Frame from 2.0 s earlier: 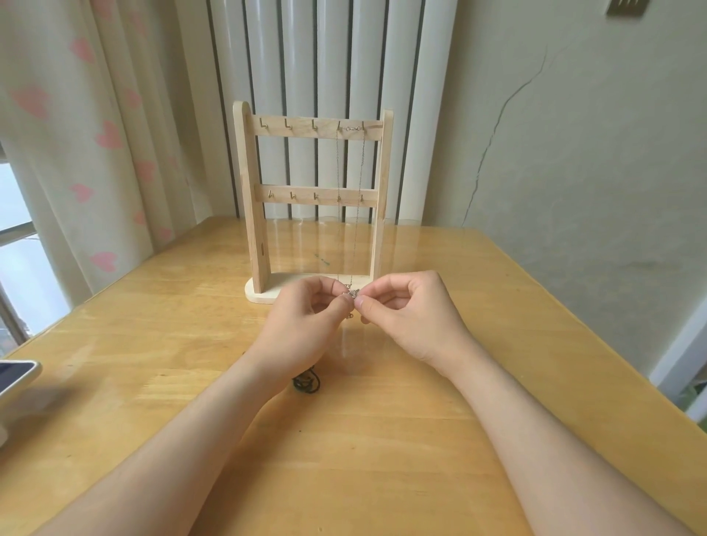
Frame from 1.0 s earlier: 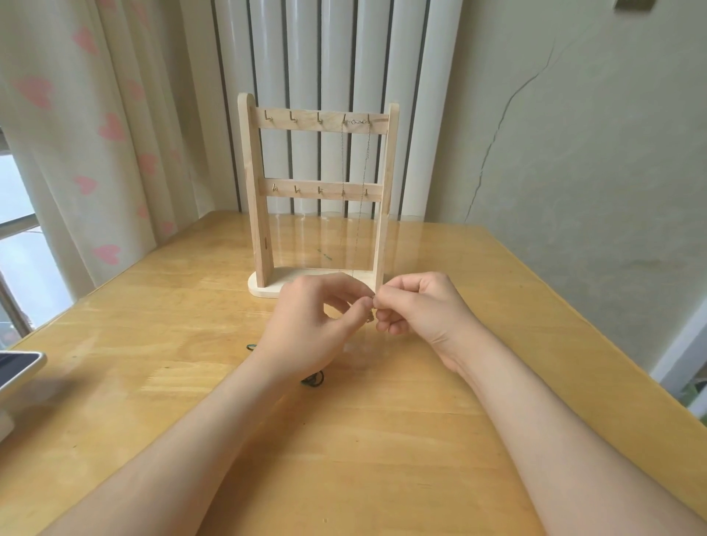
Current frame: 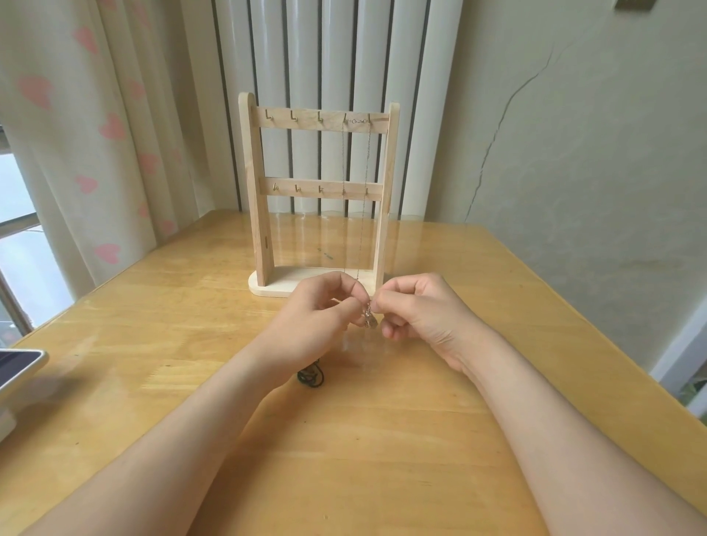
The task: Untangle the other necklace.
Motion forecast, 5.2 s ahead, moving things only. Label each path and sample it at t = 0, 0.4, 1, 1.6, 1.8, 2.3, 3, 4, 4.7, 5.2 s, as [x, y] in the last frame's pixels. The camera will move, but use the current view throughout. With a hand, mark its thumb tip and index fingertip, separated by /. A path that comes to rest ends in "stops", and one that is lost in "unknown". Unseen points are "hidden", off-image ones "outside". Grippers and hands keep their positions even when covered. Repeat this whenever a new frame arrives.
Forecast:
tangled silver chain necklace: [369, 315] [376, 306] [362, 297] [361, 300] [363, 303] [367, 306] [371, 296] [359, 295] [355, 295] [358, 303]
left hand: [358, 308]/[364, 307] [371, 313]/[371, 304] [358, 298]/[359, 289] [361, 303]/[354, 289] [362, 302]/[364, 296] [364, 304]/[358, 312] [363, 295]/[358, 310] [348, 282]/[344, 280] [341, 279]/[342, 282] [362, 295]/[350, 284]
right hand: [371, 307]/[371, 313] [385, 301]/[392, 307] [365, 301]/[363, 307] [367, 302]/[365, 305] [372, 300]/[369, 306] [372, 299]/[370, 307] [384, 281]/[379, 287] [357, 288]/[366, 287] [365, 289]/[365, 283] [361, 294]/[362, 285]

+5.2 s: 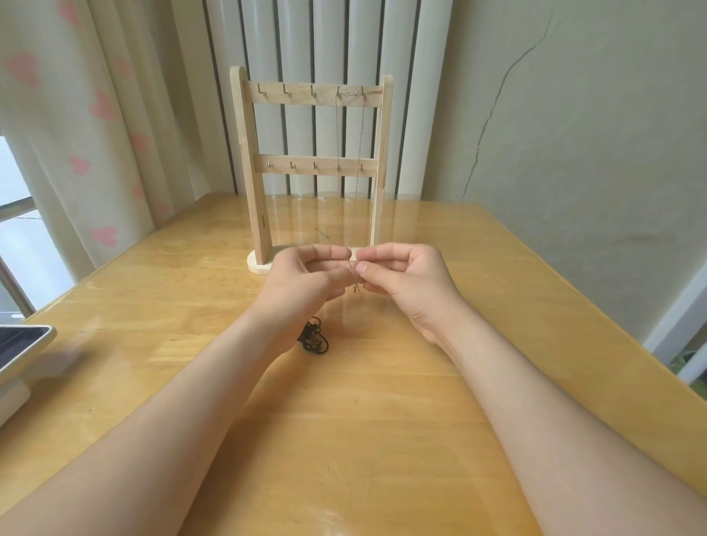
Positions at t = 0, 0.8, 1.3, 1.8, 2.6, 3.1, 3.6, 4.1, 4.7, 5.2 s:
left hand: [358, 268]/[347, 258] [352, 269]/[353, 279] [339, 260]/[345, 276] [345, 263]/[349, 276] [352, 268]/[353, 267] [353, 271]/[350, 281] [345, 280]/[347, 287] [342, 284]/[348, 282] [346, 266]/[351, 280] [344, 276]/[348, 287]
right hand: [358, 267]/[358, 259] [364, 263]/[369, 253] [362, 262]/[365, 248] [358, 269]/[365, 254] [367, 267]/[367, 257] [366, 268]/[360, 257] [367, 279]/[361, 271] [363, 264]/[356, 264] [356, 270]/[364, 253] [353, 281]/[366, 252]

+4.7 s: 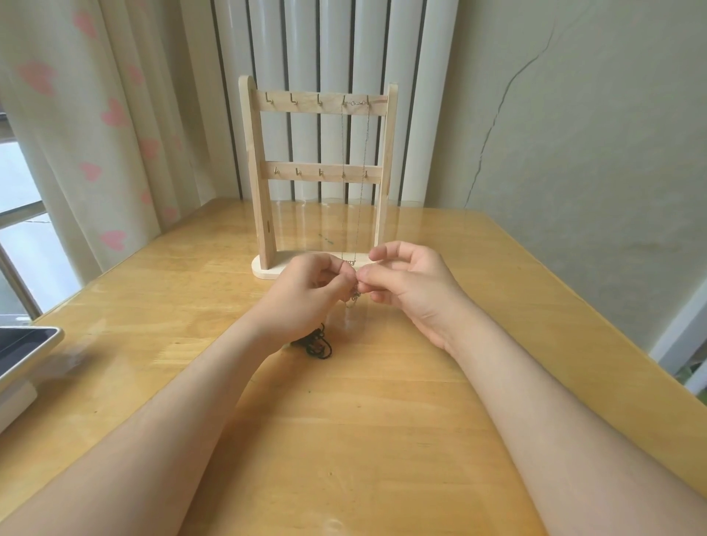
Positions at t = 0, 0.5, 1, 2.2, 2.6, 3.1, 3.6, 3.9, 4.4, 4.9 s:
tangled silver chain necklace: [356, 291] [356, 290] [361, 292] [360, 285] [368, 285] [358, 285] [355, 285] [350, 270] [360, 264] [361, 277]
left hand: [350, 271]/[354, 285] [348, 281]/[351, 292] [356, 276]/[359, 282] [346, 271]/[352, 278] [365, 284]/[364, 287] [345, 263]/[348, 262] [348, 282]/[339, 261] [346, 279]/[330, 261] [346, 266]/[343, 285] [359, 272]/[370, 277]
right hand: [359, 276]/[368, 259] [356, 287]/[370, 258] [367, 290]/[384, 258] [370, 284]/[363, 277] [374, 285]/[380, 279] [370, 296]/[366, 285] [367, 295]/[358, 293] [367, 278]/[371, 287] [372, 247]/[375, 254] [368, 255]/[365, 258]

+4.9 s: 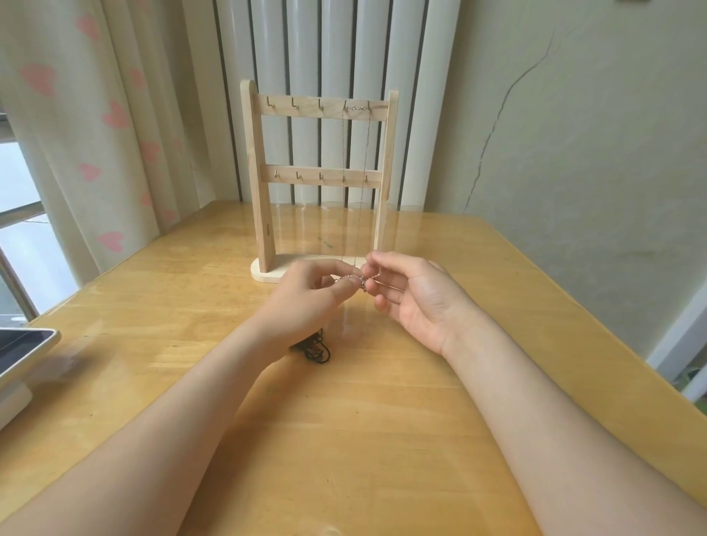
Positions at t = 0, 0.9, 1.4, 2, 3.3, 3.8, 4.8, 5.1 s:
tangled silver chain necklace: [360, 282] [345, 286] [357, 287] [353, 290] [356, 291] [356, 287] [370, 279] [376, 273]
left hand: [359, 276]/[369, 282] [342, 264]/[343, 286] [348, 282]/[341, 297] [350, 274]/[346, 295] [351, 270]/[348, 287] [348, 264]/[350, 284] [344, 266]/[352, 272] [363, 279]/[358, 281]
right hand: [368, 259]/[364, 262] [350, 279]/[357, 281] [365, 293]/[357, 286] [361, 286]/[358, 286] [355, 275]/[345, 300] [362, 284]/[359, 291] [366, 263]/[373, 274] [372, 250]/[367, 256]

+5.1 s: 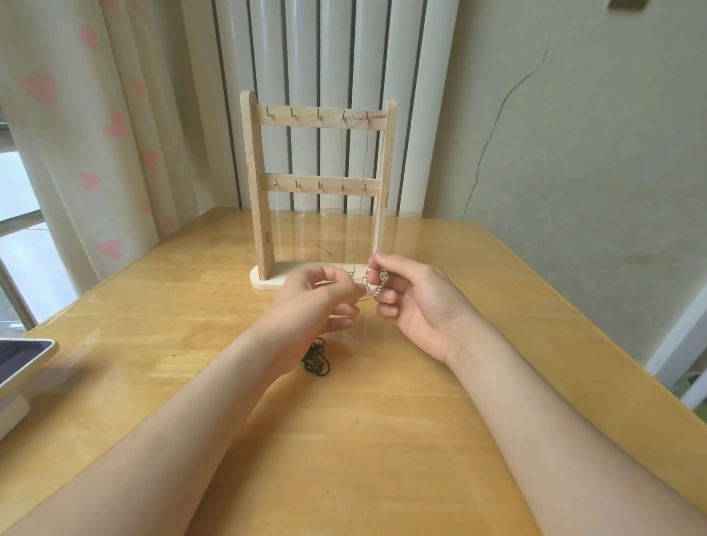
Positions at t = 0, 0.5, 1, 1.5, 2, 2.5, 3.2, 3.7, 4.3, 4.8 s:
tangled silver chain necklace: [374, 282] [370, 288] [351, 277] [351, 286] [362, 277] [367, 279] [349, 285] [354, 293] [364, 297] [359, 284]
left hand: [362, 287]/[357, 290] [365, 284]/[369, 305] [332, 262]/[342, 271] [347, 269]/[327, 266] [362, 279]/[362, 280] [357, 272]/[358, 286] [336, 283]/[337, 300] [350, 271]/[338, 307] [354, 287]/[360, 299] [352, 282]/[350, 291]
right hand: [371, 258]/[366, 265] [366, 274]/[346, 275] [364, 280]/[356, 280] [362, 297]/[351, 288] [371, 280]/[362, 273] [378, 273]/[369, 270] [356, 285]/[355, 283] [356, 287]/[358, 293] [374, 288]/[369, 302] [375, 284]/[372, 276]

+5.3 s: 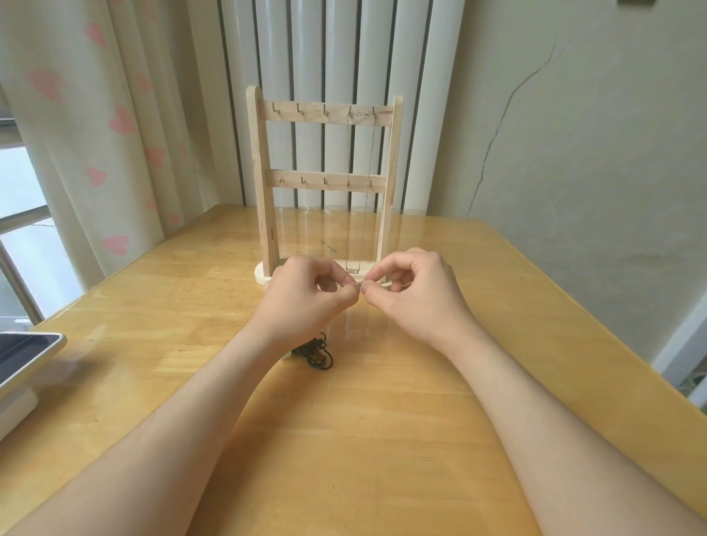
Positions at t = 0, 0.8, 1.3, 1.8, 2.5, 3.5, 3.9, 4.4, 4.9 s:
tangled silver chain necklace: [361, 286] [363, 301] [370, 307] [371, 313] [372, 297] [375, 289] [373, 289] [376, 284] [378, 285]
left hand: [357, 284]/[355, 295] [360, 303]/[367, 302] [361, 301]/[366, 302] [363, 301]/[367, 307] [365, 287]/[363, 299] [367, 285]/[374, 281] [365, 278]/[369, 283] [368, 284]/[366, 288] [373, 285]/[374, 288]
right hand: [361, 283]/[367, 283] [366, 298]/[372, 305] [373, 299]/[374, 309] [370, 305]/[362, 315] [368, 291]/[357, 302] [375, 286]/[361, 294] [371, 283]/[362, 292] [372, 283]/[362, 289] [374, 279]/[365, 285]

